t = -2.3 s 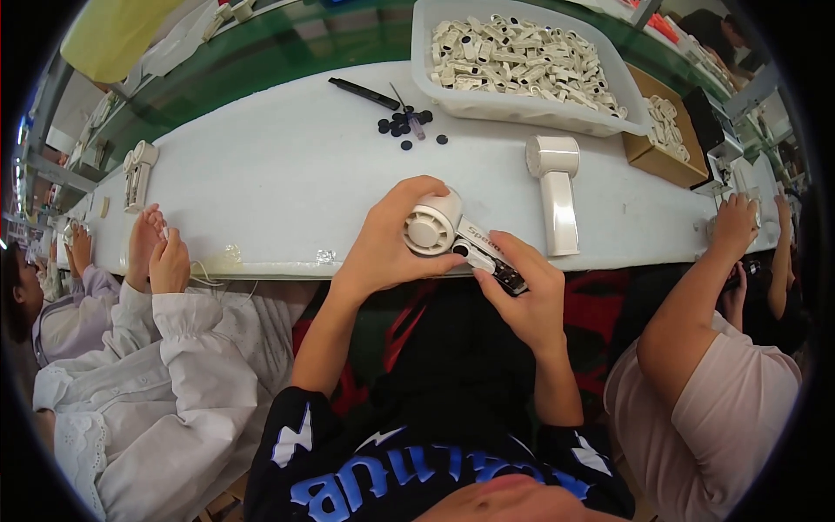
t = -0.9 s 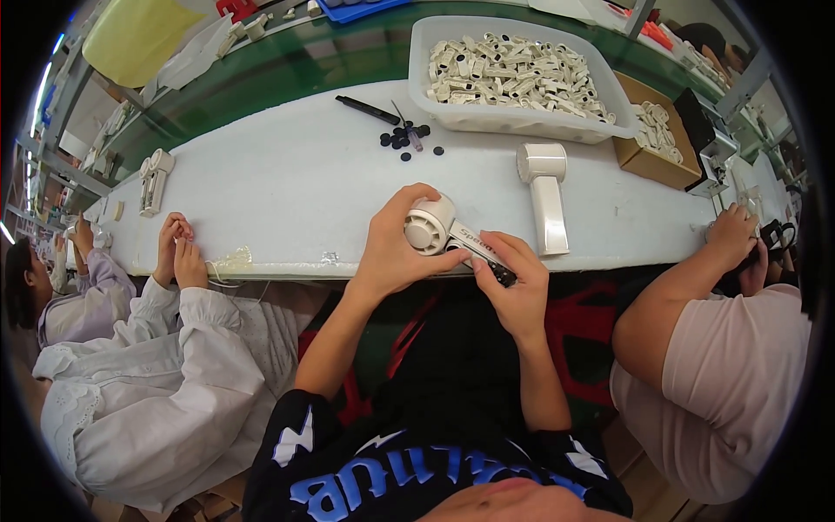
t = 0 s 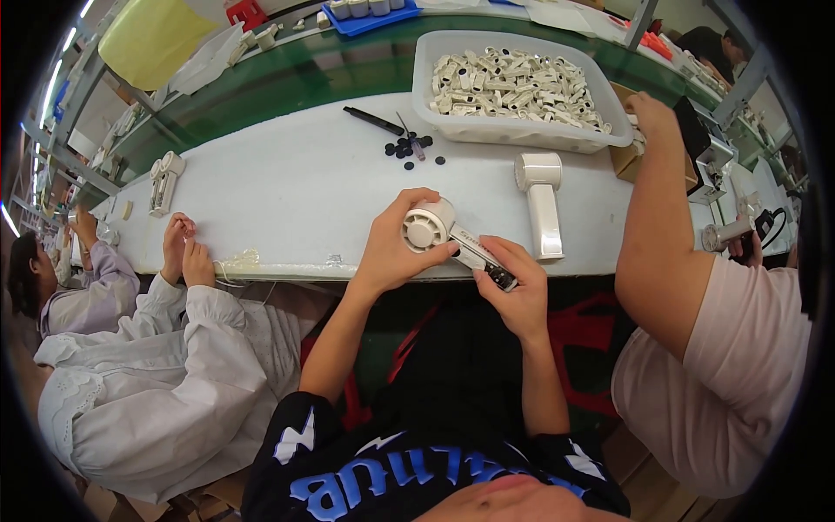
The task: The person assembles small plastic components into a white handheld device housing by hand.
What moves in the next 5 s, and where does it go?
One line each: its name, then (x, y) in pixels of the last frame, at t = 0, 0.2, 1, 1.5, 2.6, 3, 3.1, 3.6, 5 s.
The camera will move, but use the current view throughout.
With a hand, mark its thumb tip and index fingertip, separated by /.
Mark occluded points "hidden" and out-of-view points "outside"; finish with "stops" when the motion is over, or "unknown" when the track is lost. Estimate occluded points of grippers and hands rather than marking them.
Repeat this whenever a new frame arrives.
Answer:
white handheld fan: (453, 239) (411, 233) (190, 188) stops
white handheld fan: (541, 200) (541, 200) (451, 207) (464, 215) (464, 222) (467, 222) stops
small white cover with black button: (466, 256) (415, 246) hidden hidden hidden hidden hidden hidden hidden
small white cover with black button: hidden hidden hidden (514, 76) (475, 228) (475, 226) (475, 226) (477, 232) (487, 240)
left hand: (452, 250)/(429, 194) (439, 242)/(395, 193) (451, 183)/(425, 158) (453, 181)/(443, 165) (436, 192)/(437, 172) (438, 191)/(437, 171) (441, 192)/(438, 172) (479, 214)/(440, 169) (482, 228)/(451, 159)
right hand: (475, 276)/(481, 242) (447, 284)/(458, 247) (460, 242)/(477, 218) (511, 81)/(518, 74) (475, 241)/(480, 220) (480, 242)/(487, 230) (481, 243)/(488, 233) (472, 256)/(484, 229) (476, 251)/(484, 218)

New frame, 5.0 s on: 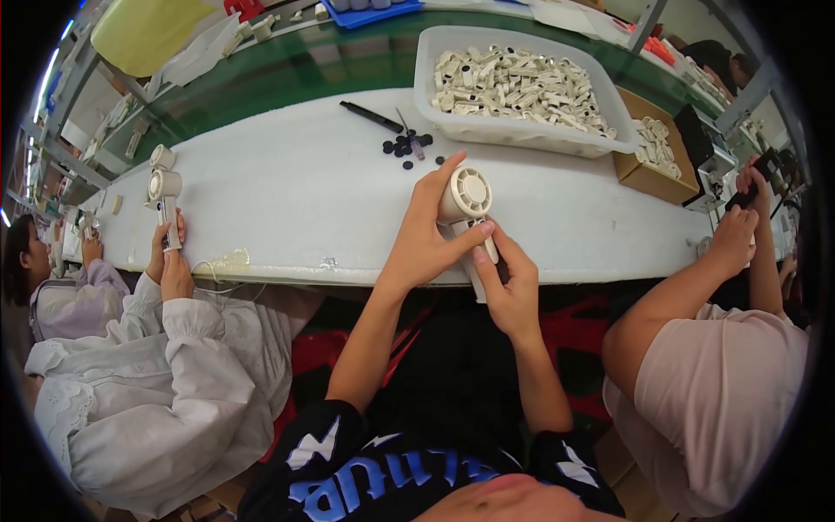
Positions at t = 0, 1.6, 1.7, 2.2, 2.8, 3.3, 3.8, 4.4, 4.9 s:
white handheld fan: (471, 224) (444, 291) (440, 293) (446, 317) (436, 329) (438, 309) (438, 325) (430, 319) (436, 303)
small white cover with black button: (488, 243) hidden hidden hidden hidden hidden hidden (459, 310) (450, 329)
left hand: (483, 231)/(452, 157) (449, 293)/(430, 247) (450, 293)/(431, 248) (467, 310)/(469, 275) (460, 312)/(459, 281) (460, 308)/(456, 276) (463, 317)/(460, 288) (444, 323)/(402, 267) (438, 331)/(429, 268)
right hand: (476, 255)/(485, 220) (493, 299)/(470, 304) (490, 297)/(466, 304) (480, 293)/(456, 303) (469, 297)/(442, 306) (475, 296)/(455, 303) (475, 293)/(450, 290) (491, 318)/(472, 317) (464, 369)/(492, 344)

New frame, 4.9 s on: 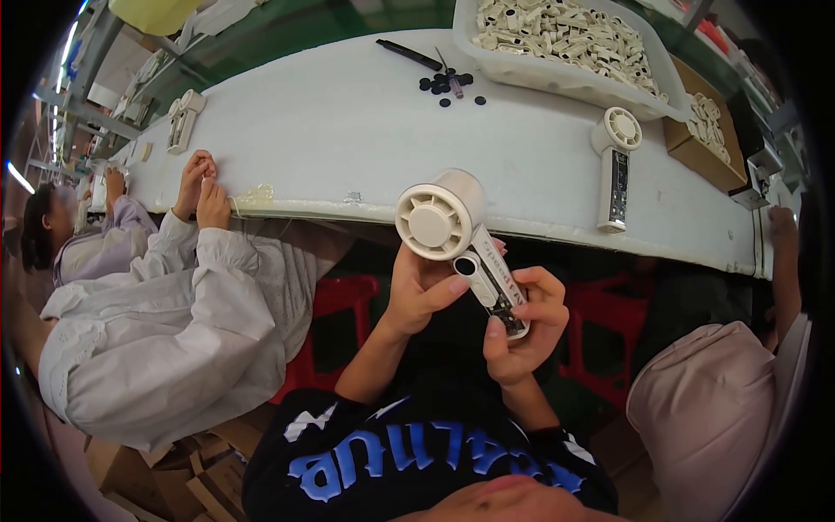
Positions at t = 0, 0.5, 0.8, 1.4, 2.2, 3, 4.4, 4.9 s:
white handheld fan: (465, 248) (471, 252) (493, 249) (475, 240) (203, 134) stops
white handheld fan: (616, 163) (616, 163) (616, 163) (616, 163) (502, 154) (518, 182) (529, 185) (545, 179)
small white cover with black button: (476, 278) (485, 284) (503, 278) (485, 267) hidden hidden hidden hidden
small white cover with black button: hidden hidden hidden hidden hidden (589, 90) (536, 190) (555, 188)
left hand: (463, 279)/(462, 211) (477, 281)/(431, 191) (473, 276)/(445, 191) (476, 261)/(442, 188) (489, 132)/(466, 101) (517, 157)/(498, 122) (510, 150)/(499, 118) (543, 145)/(528, 111)
right hand: (486, 325)/(519, 301) (496, 296)/(496, 260) (514, 292)/(507, 261) (489, 280)/(490, 252) (526, 178)/(541, 151) (587, 106)/(599, 91) (537, 211)/(548, 201) (536, 214)/(563, 196)

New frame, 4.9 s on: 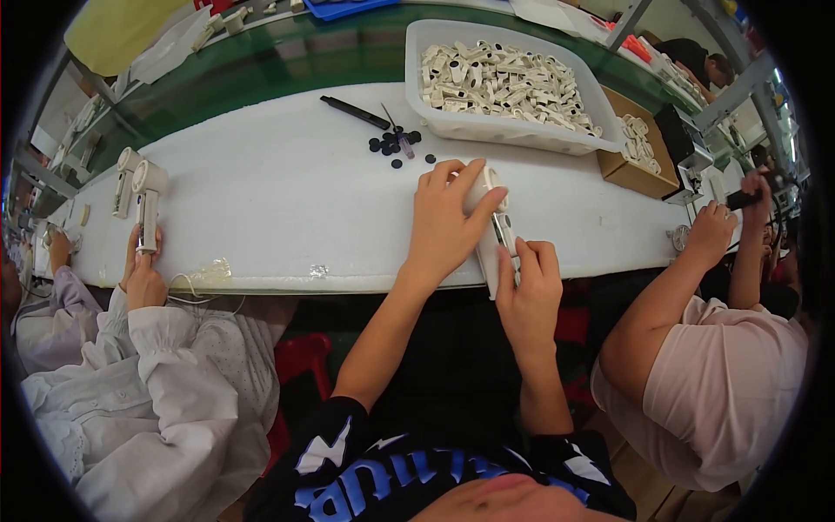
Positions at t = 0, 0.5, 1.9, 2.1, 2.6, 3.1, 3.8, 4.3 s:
white handheld fan: (492, 224) (496, 228) (488, 223) (469, 237) (456, 255) (454, 268) (463, 265) (293, 224)
small white cover with black button: (506, 235) (501, 234) (504, 237) (482, 246) (474, 266) (468, 288) (467, 279) hidden
left hand: (493, 197)/(475, 165) (507, 230)/(479, 169) (463, 221)/(457, 175) (456, 254)/(429, 190) (459, 277)/(442, 220) (449, 293)/(451, 261) (453, 283)/(446, 248) (318, 209)/(259, 162)
right hand: (491, 261)/(515, 241) (475, 284)/(508, 249) (479, 267)/(503, 221) (481, 270)/(489, 226) (478, 287)/(492, 248) (480, 297)/(490, 256) (481, 285)/(494, 237) (443, 243)/(472, 182)

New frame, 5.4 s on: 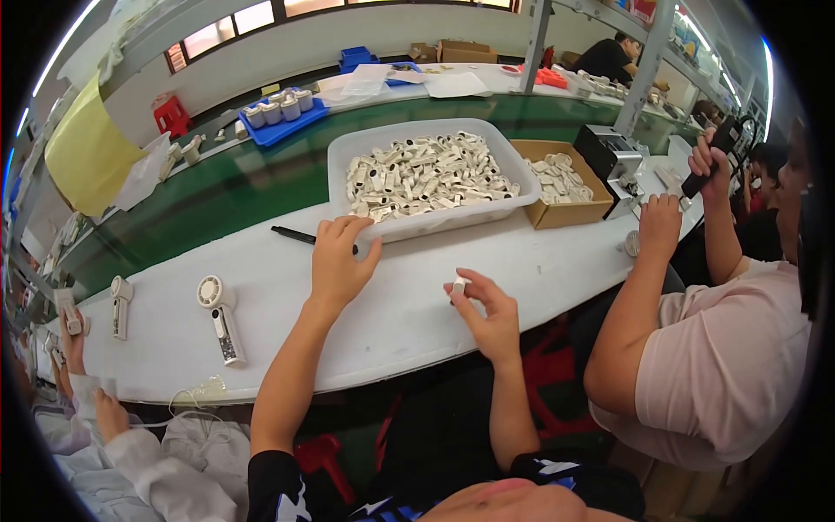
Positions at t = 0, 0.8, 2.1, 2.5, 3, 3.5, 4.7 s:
white handheld fan: hidden hidden hidden (557, 248) (543, 256) (407, 310) (406, 314)
small white cover with black button: (459, 287) (448, 316) hidden (501, 422) (502, 431) (477, 344) (428, 314)
left hand: (375, 243)/(370, 224) (379, 245)/(376, 222) (515, 257)/(522, 241) (497, 234)/(528, 217) (535, 225)/(560, 226) (389, 325)/(382, 282) (387, 326)/(381, 281)
right hand: (451, 296)/(453, 282) (445, 322)/(447, 303) (503, 433)/(494, 407) (496, 427)/(497, 414) (504, 435)/(506, 427) (484, 353)/(486, 337) (439, 321)/(431, 308)

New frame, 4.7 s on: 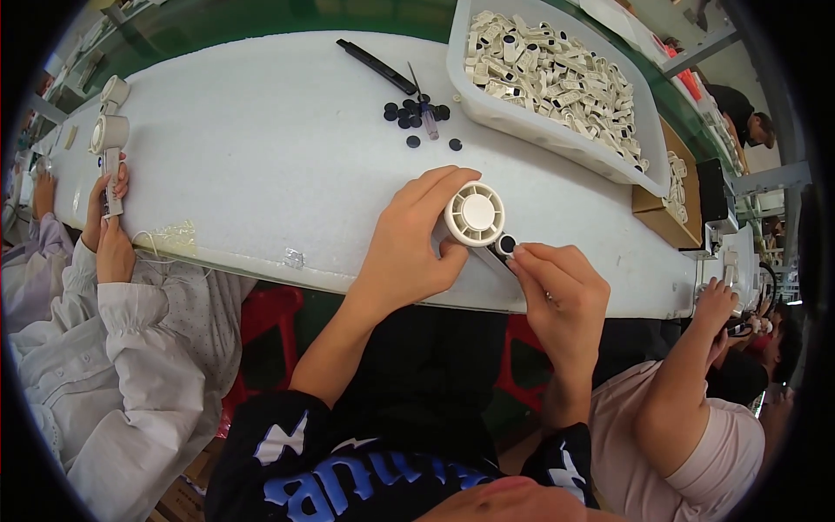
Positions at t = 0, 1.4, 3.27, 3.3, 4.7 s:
white handheld fan: (485, 235) (521, 225) (507, 220) (508, 220) (507, 233)
small white cover with black button: (511, 251) (536, 225) (520, 221) stops
left hand: (451, 236)/(475, 177) (505, 205)/(493, 150) (512, 192)/(495, 157) (512, 192)/(495, 157) (476, 237)/(517, 208)
right hand: (518, 265)/(520, 248) (521, 279)/(555, 236) (516, 274)/(538, 230) (514, 271)/(535, 225) (512, 263)/(539, 231)

